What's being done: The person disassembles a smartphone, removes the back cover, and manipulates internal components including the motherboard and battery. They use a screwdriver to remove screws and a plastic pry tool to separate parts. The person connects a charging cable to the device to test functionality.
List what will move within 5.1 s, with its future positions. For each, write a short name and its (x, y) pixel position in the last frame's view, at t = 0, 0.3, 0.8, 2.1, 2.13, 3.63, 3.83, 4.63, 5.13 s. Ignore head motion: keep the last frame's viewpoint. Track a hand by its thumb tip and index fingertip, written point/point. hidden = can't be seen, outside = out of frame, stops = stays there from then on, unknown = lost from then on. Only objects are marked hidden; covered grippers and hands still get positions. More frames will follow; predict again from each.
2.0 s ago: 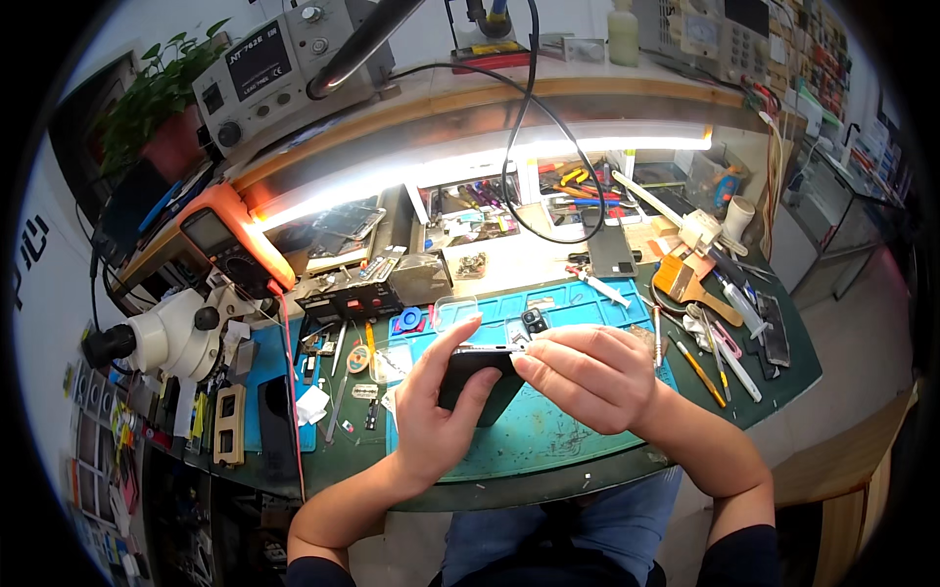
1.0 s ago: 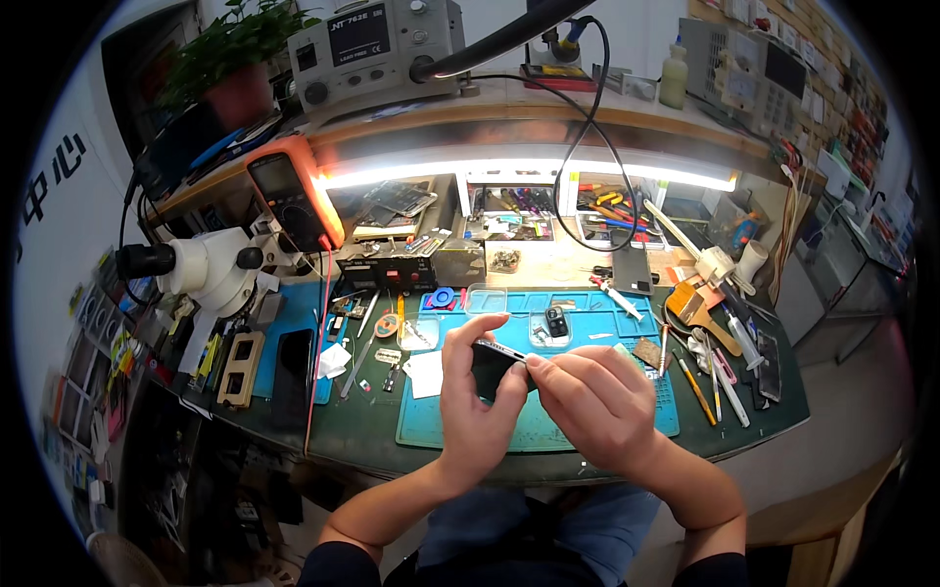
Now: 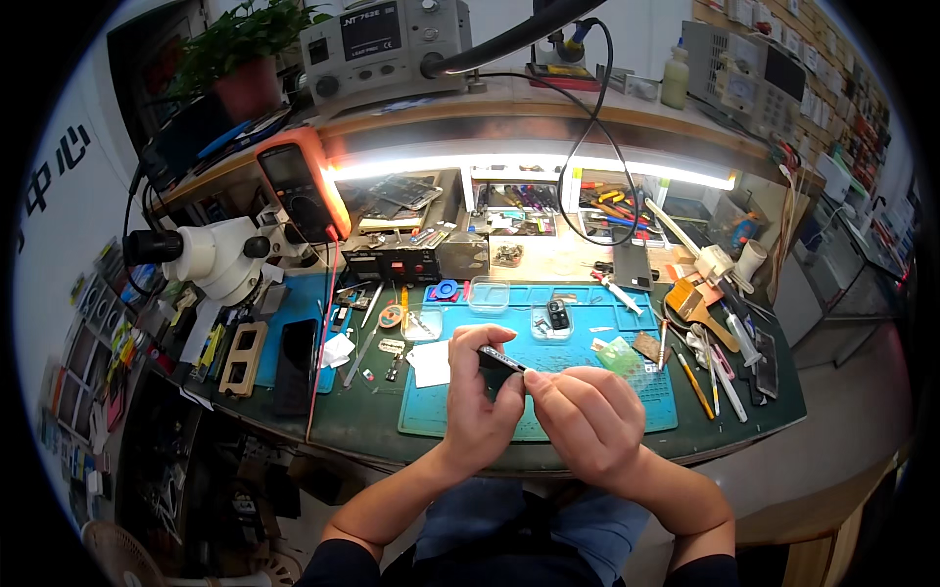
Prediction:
black smartphone body: (499, 370) (503, 374) (508, 374) (499, 380) (496, 381) (524, 336) (534, 337) (537, 335) (519, 355)
phone inner back frame cover: (501, 362) (504, 366) (510, 366) (500, 375) (496, 376) (522, 336) (533, 337) (536, 335) (517, 354)
silver razor blade: hidden (529, 381) (530, 382) (521, 389) (517, 388) (628, 345) stops
left hand: (512, 380)/(504, 338) (516, 384)/(504, 344) (517, 386)/(505, 342) (500, 386)/(498, 364) (496, 385)/(495, 365) (554, 405)/(537, 311) (546, 386)/(508, 283) (550, 385)/(513, 283) (503, 338)/(491, 272)
right hand: (544, 400)/(536, 371) (537, 403)/(527, 386) (540, 402)/(533, 393) (539, 416)/(532, 392) (536, 416)/(529, 393) (527, 311)/(503, 347) (540, 315)/(504, 336) (550, 306)/(507, 329) (534, 321)/(506, 363)

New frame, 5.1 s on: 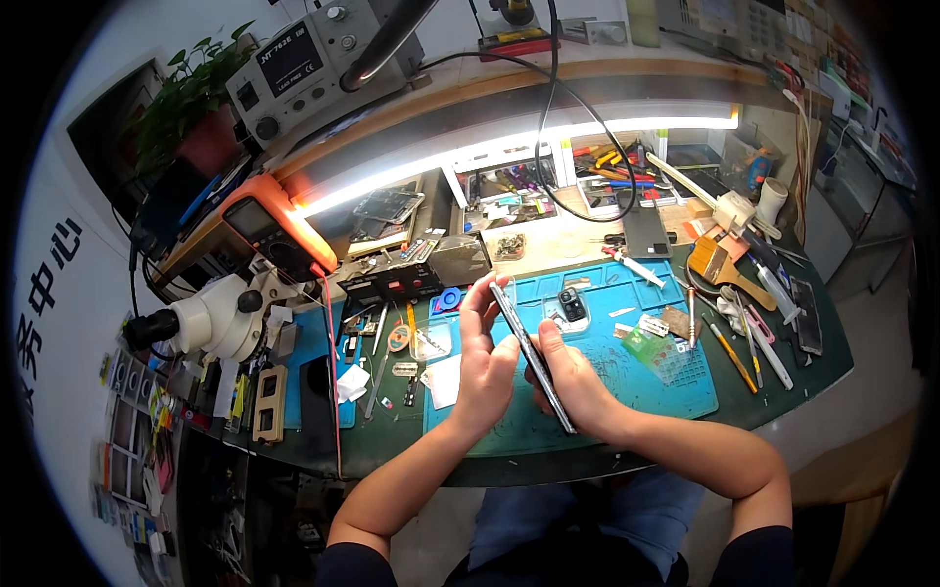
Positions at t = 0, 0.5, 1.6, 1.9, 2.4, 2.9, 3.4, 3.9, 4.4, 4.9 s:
black smartphone body: (535, 360) (525, 378) (576, 307) (573, 311) (564, 316) (543, 338) (549, 339) (548, 337) (546, 340) (543, 344)
phone inner back frame cover: (532, 360) (521, 378) (573, 307) (569, 309) (559, 311) (533, 338) (538, 338) (539, 335) (537, 338) (532, 342)
left hand: (512, 345)/(488, 275) (462, 317)/(467, 306) (560, 385)/(562, 314) (540, 373)/(577, 322) (516, 356)/(547, 319) (496, 413)/(516, 373) (499, 420)/(518, 368) (501, 415)/(519, 361) (497, 422)/(515, 373) (503, 416)/(515, 382)
right hand: (544, 321)/(523, 369) (528, 338)/(519, 371) (596, 241)/(574, 254) (581, 246)/(579, 261) (572, 258)/(587, 266) (519, 335)/(569, 268) (529, 321)/(567, 264) (531, 316)/(572, 265) (525, 325)/(573, 268) (517, 341)/(567, 268)

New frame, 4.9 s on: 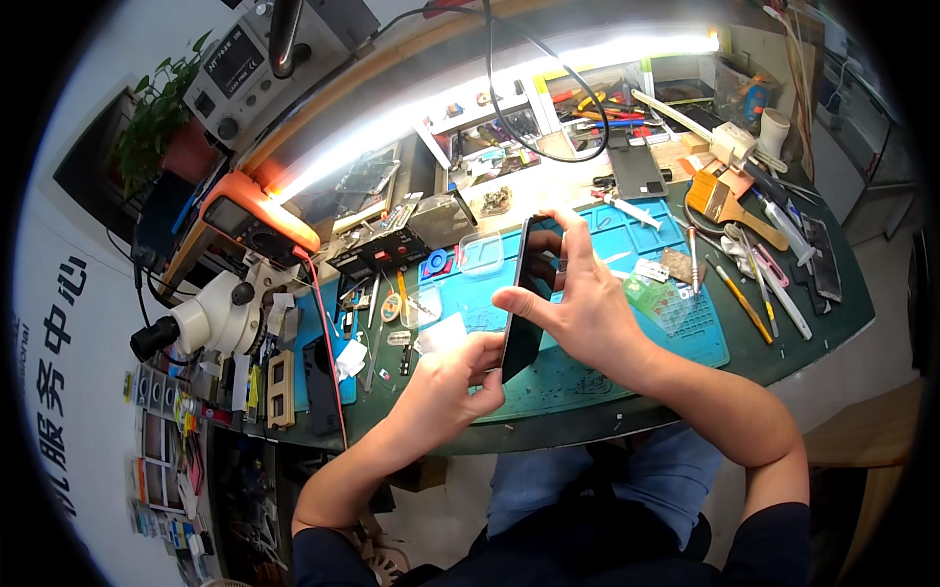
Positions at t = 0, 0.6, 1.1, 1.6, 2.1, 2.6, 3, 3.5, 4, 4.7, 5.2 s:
black smartphone body: (529, 299) (515, 308) (513, 312) (525, 300) (525, 296) (527, 292) (524, 293) (530, 284) (548, 294) (581, 317) (577, 310)
phone inner back frame cover: (517, 298) (498, 308) (495, 312) (515, 299) (515, 296) (518, 289) (513, 290) (521, 281) (543, 292) (580, 314) (576, 307)
left hand: (496, 379)/(505, 342) (492, 325)/(494, 269) (472, 285)/(494, 235) (492, 354)/(502, 316) (503, 375)/(505, 342) (498, 362)/(496, 346) (502, 355)/(501, 324) (506, 346)/(503, 321) (524, 391)/(524, 341) (554, 399)/(543, 374) (543, 396)/(541, 358)
right hand: (494, 298)/(548, 215) (517, 281)/(527, 218) (503, 325)/(515, 220) (511, 307)/(541, 213) (506, 311)/(538, 210) (505, 321)/(538, 209) (506, 340)/(533, 211) (512, 338)/(544, 210) (544, 331)/(569, 200) (603, 363)/(626, 201) (583, 352)/(630, 204)

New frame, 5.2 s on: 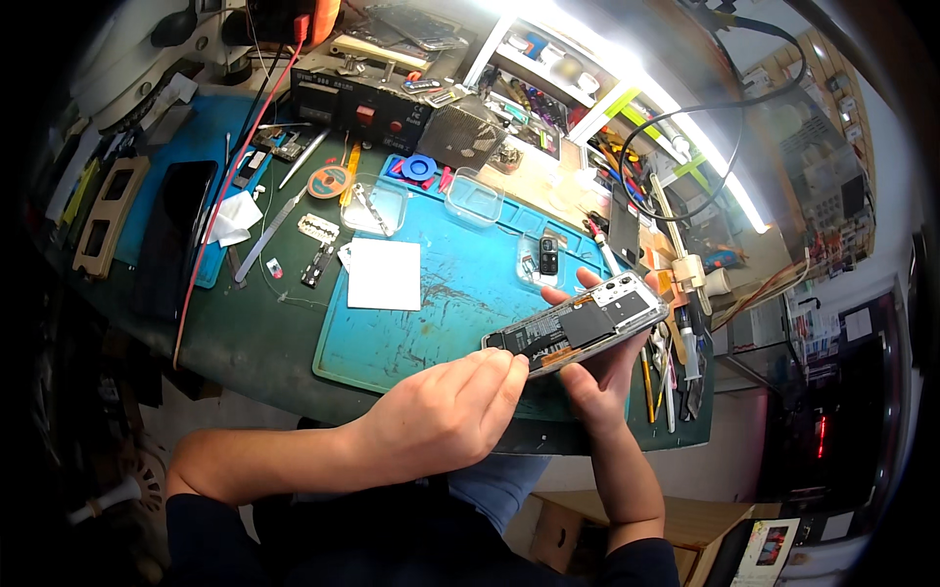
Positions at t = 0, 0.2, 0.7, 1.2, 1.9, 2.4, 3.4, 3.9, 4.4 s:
black smartphone body: (576, 329) (578, 326) (593, 312) (594, 302) (586, 298) (591, 292) (599, 291) (608, 319) (586, 322)
phone inner back frame cover: (576, 326) (576, 322) (587, 304) (587, 294) (580, 291) (585, 286) (591, 283) (598, 310) (579, 315)
left hand: (487, 392)/(518, 356) (482, 383)/(514, 350) (488, 358)/(524, 332) (504, 339)/(519, 324) (511, 336)/(514, 315) (522, 328)/(530, 307) (548, 310)/(563, 286) (546, 407)/(526, 292) (504, 381)/(522, 273)
right hand: (560, 370)/(653, 272) (548, 366)/(652, 275) (525, 348)/(642, 262) (521, 345)/(636, 257) (494, 346)/(639, 257) (496, 347)/(635, 256) (484, 349)/(634, 261) (582, 366)/(637, 247) (586, 372)/(618, 256)

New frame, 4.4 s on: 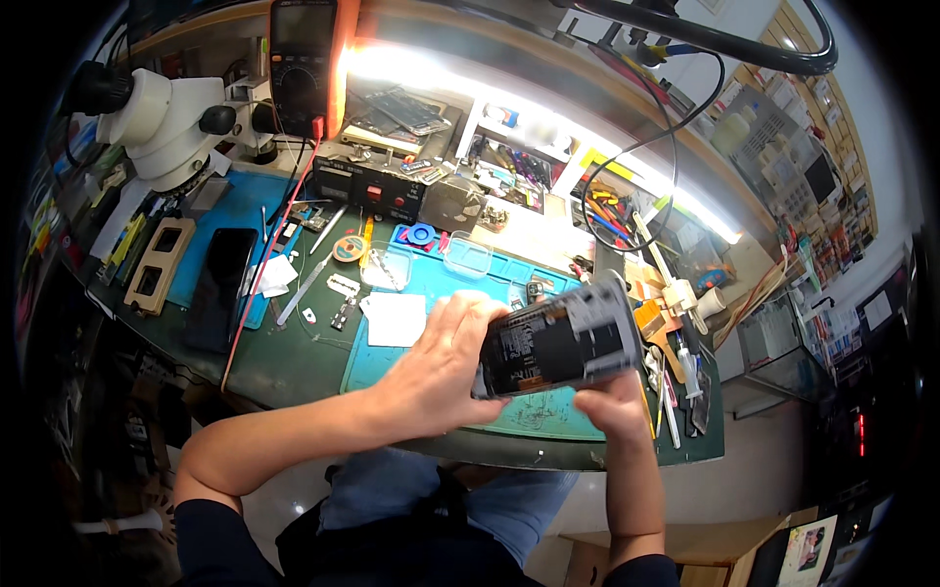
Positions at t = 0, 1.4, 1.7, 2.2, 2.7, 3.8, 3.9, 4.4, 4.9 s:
black smartphone body: (558, 342) (558, 344) (548, 356) (554, 391) (565, 412) (551, 409) (549, 408) (540, 405) (539, 406)
phone inner back frame cover: (558, 340) (557, 335) (546, 350) (548, 384) (562, 405) (559, 455) (554, 459) (542, 464) (542, 462)
left hand: (501, 402)/(507, 310) (517, 382)/(521, 357) (498, 399)/(503, 381) (489, 437)/(515, 344) (504, 439)/(541, 366) (492, 460)/(531, 439) (488, 464)/(528, 445) (477, 480)/(512, 462) (478, 474)/(517, 456)
right hand: (568, 387)/(591, 288) (528, 385)/(571, 322) (505, 386)/(571, 335) (526, 410)/(588, 358) (594, 447)/(637, 382) (613, 426)/(613, 400) (603, 430)/(601, 406) (530, 430)/(532, 421) (532, 426)/(533, 419)

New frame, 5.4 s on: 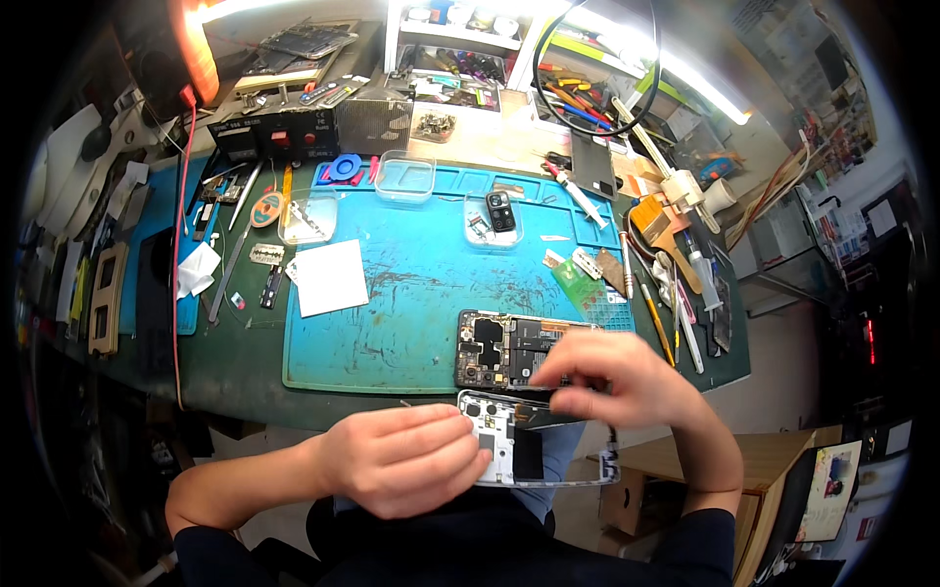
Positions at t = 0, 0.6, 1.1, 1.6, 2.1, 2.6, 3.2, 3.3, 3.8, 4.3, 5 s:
black smartphone body: (529, 351) (536, 354) (514, 348) stops
phone inner back frame cover: (535, 439) (648, 256) (639, 251) stops
left hand: (462, 459)/(479, 448) (471, 391)/(496, 285) (446, 379)/(479, 267) stops
right hand: (553, 411)/(543, 387) (673, 248)/(680, 232) (512, 326)/(509, 314) (513, 327)/(505, 317) (507, 321)/(508, 309) (509, 349)/(501, 340) (520, 323)/(508, 306) (530, 307)/(518, 290) (510, 344)/(500, 338) (500, 347)/(494, 340) (487, 351)/(487, 338)

